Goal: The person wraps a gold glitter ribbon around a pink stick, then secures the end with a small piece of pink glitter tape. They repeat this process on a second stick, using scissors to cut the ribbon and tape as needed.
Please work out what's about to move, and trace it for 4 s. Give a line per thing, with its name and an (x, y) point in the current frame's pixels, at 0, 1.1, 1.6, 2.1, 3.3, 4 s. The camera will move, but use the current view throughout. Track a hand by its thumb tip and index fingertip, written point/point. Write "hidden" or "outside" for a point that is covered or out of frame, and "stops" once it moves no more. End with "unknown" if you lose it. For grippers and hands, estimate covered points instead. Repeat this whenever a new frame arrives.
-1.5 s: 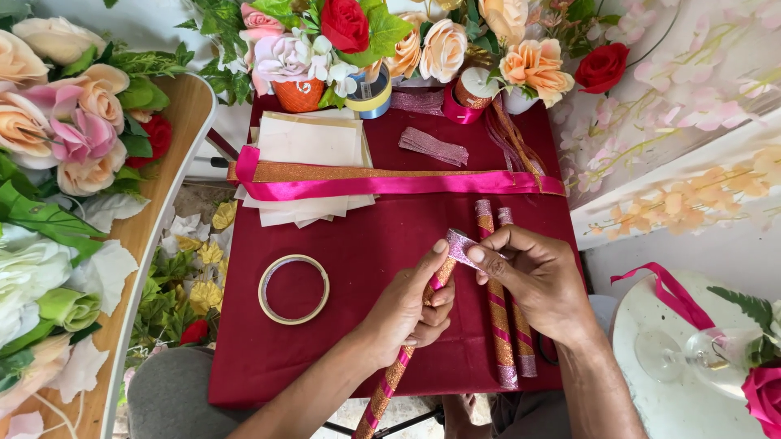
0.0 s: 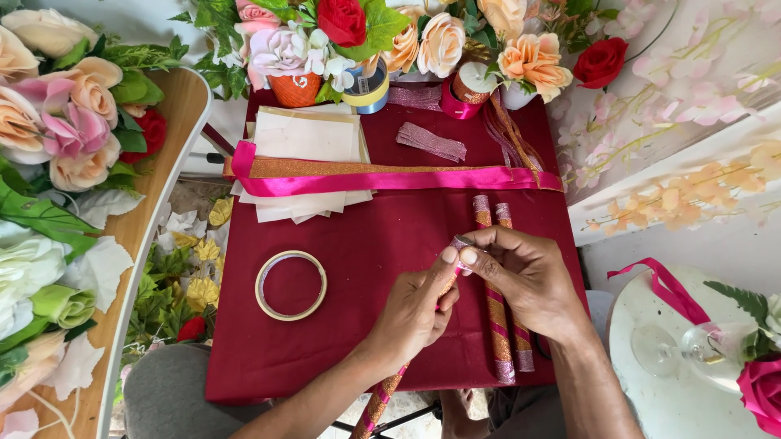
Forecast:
stick wrapped in gold glitter and pink ribbon: (411, 340) (412, 337) (413, 340) (408, 339) (412, 341) (418, 358)
left hand: (455, 253)/(436, 308) (442, 242)/(426, 303) (448, 250)/(442, 308) (437, 238)/(436, 296) (440, 245)/(426, 303) (463, 269)/(465, 311)
right hand: (463, 257)/(455, 248) (464, 258)/(451, 243) (461, 259)/(453, 250) (463, 255)/(462, 256) (466, 261)/(452, 220) (472, 258)/(467, 256)

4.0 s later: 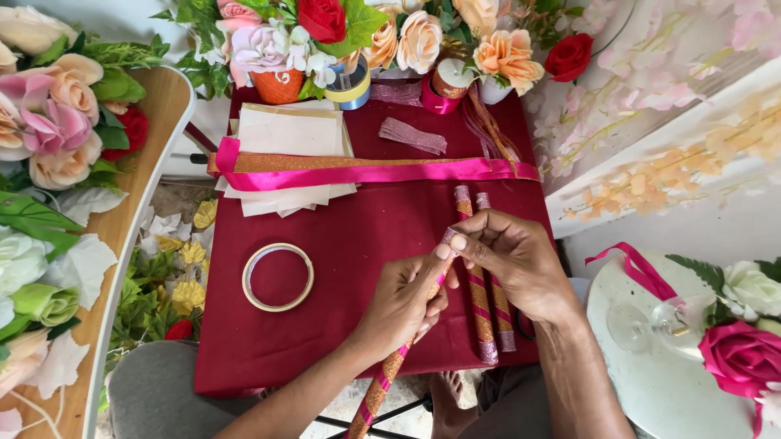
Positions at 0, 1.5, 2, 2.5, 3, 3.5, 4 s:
stick wrapped in gold glitter and pink ribbon: (406, 338) (414, 385) (419, 397) (415, 373) (412, 369) (408, 368) (413, 377)
small strip of pink glitter tape: (451, 239) (481, 284) (497, 296) (482, 276) (478, 272) (477, 272) (485, 283)
left hand: (447, 252)/(450, 292) (471, 290)/(465, 336) (486, 306)/(475, 350) (475, 287)/(464, 332) (474, 286)/(471, 330) (471, 289)/(464, 325) (476, 293)/(468, 344)
right hand: (456, 241)/(451, 240) outside (614, 381)/(605, 379) (506, 292)/(493, 303) (492, 285)/(486, 287) (488, 283)/(488, 285) (494, 295)/(482, 292)

